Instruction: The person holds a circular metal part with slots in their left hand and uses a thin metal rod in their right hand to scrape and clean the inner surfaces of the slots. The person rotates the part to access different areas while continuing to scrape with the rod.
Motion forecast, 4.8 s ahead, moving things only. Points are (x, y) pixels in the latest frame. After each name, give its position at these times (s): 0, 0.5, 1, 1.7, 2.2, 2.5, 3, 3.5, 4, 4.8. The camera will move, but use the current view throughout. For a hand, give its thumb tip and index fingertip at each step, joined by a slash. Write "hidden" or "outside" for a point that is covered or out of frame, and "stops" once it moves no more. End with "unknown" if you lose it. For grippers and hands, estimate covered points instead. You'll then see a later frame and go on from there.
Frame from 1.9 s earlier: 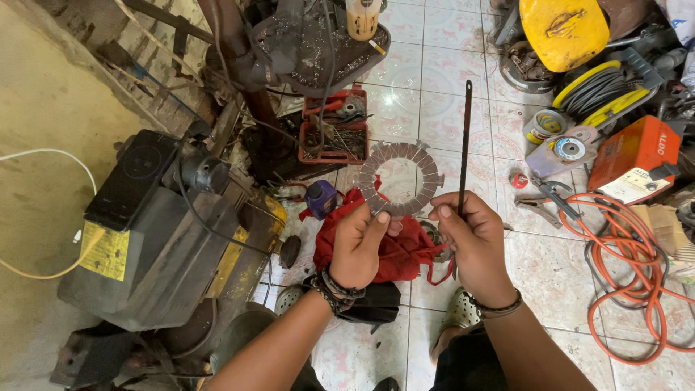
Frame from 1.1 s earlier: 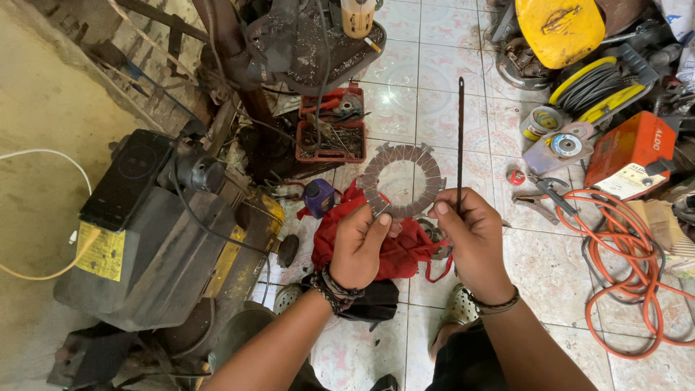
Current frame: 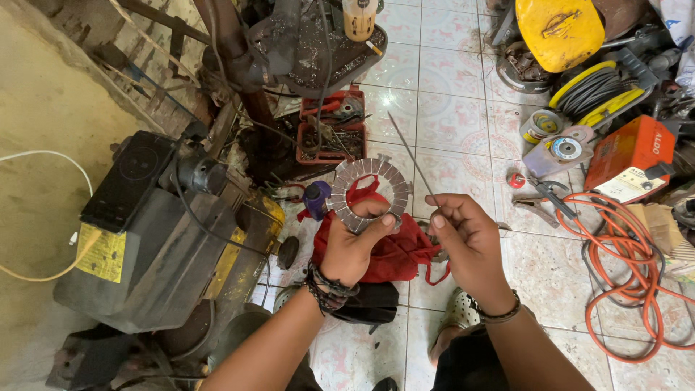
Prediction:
slotted metal clutch ring: (369, 195) (397, 214) (385, 207) (354, 191) (348, 188) (336, 183) (332, 183) (336, 187) (330, 184) (369, 217)
thin hacksaw blade: (426, 185) (440, 190) (438, 182) (391, 206) (389, 201) (382, 200) (381, 202) (380, 201) (388, 191) (436, 210)
left hand: (391, 219)/(392, 214) (410, 245)/(409, 239) (406, 231)/(406, 222) (376, 209)/(378, 206) (369, 205)/(373, 203) (360, 200)/(361, 199) (357, 199)/(361, 202) (359, 200)/(363, 205) (353, 198)/(359, 206) (395, 232)/(395, 233)
right hand: (437, 216)/(430, 200) (438, 218)/(429, 220) (437, 218)/(427, 202) (411, 244)/(397, 204) (408, 241)/(392, 203) (408, 242)/(389, 203) (409, 245)/(387, 205) (406, 243)/(387, 204) (409, 240)/(398, 200) (414, 229)/(406, 227)

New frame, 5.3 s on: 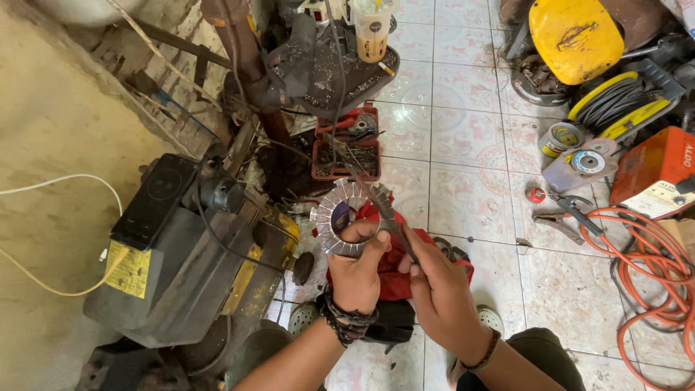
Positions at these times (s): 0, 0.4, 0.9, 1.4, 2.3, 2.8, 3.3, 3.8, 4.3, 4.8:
slotted metal clutch ring: (353, 218) (347, 215) (335, 210) (336, 208) (336, 207) (333, 207) (333, 208) (336, 206) (334, 210) (338, 212)
thin hacksaw blade: (397, 229) (385, 220) (377, 223) stops
left hand: (383, 232)/(382, 242) (375, 228)/(377, 234) (366, 224)/(367, 228) (363, 221)/(367, 225) (364, 222)/(370, 220) (360, 218)/(367, 221) (361, 221)/(366, 222) (362, 220)/(368, 226) (361, 222)/(366, 229) (365, 225)/(370, 230)
right hand: (415, 267)/(406, 227) (409, 271)/(397, 236) (409, 271)/(389, 238) stops

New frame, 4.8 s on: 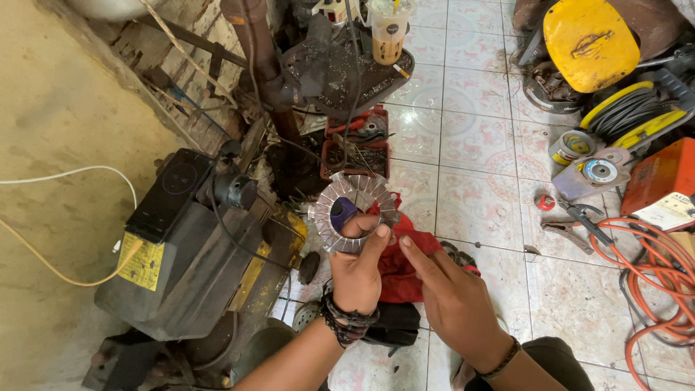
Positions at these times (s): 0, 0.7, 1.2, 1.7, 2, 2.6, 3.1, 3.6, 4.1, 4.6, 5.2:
slotted metal clutch ring: (354, 213) (349, 211) (337, 204) (346, 207) (343, 207) (346, 207) (345, 207) (346, 208) (345, 206) (345, 206) (354, 212)
left hand: (381, 227)/(385, 232) (377, 224)/(381, 226) (359, 217)/(367, 223) (368, 220)/(378, 226) (365, 220)/(372, 226) (368, 221)/(379, 228) (366, 221)/(374, 229) (366, 220)/(374, 228) (365, 219)/(372, 233) (366, 218)/(371, 234) (373, 225)/(381, 233)

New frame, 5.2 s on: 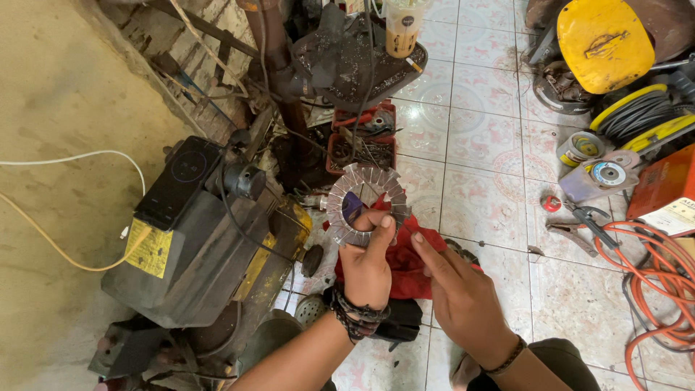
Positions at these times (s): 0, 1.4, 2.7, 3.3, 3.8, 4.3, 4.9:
slotted metal clutch ring: (366, 205) (360, 203) (363, 203) (362, 204) (352, 200) (352, 199) (358, 201)

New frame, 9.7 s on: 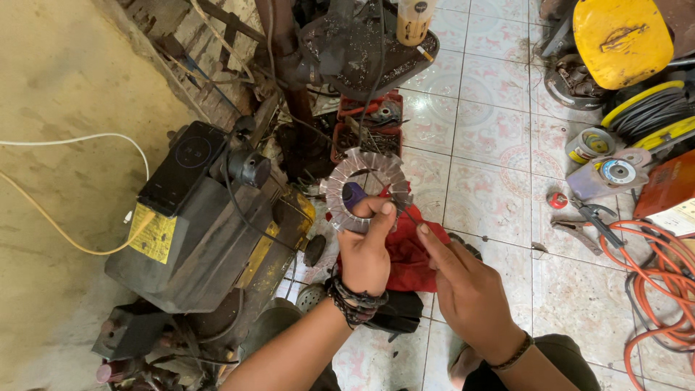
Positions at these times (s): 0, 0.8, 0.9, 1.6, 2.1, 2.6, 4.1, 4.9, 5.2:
slotted metal clutch ring: (367, 191) (359, 190) (372, 198) (378, 203) (356, 188) (357, 185) (355, 185) (358, 187) (363, 190)
left hand: (385, 208)/(391, 216) (379, 225)/(385, 204) (391, 215)/(397, 224) (398, 218)/(401, 230) (375, 200)/(379, 218) (372, 196)/(379, 210) (371, 197)/(375, 211) (375, 199)/(380, 224) (381, 202)/(384, 220)

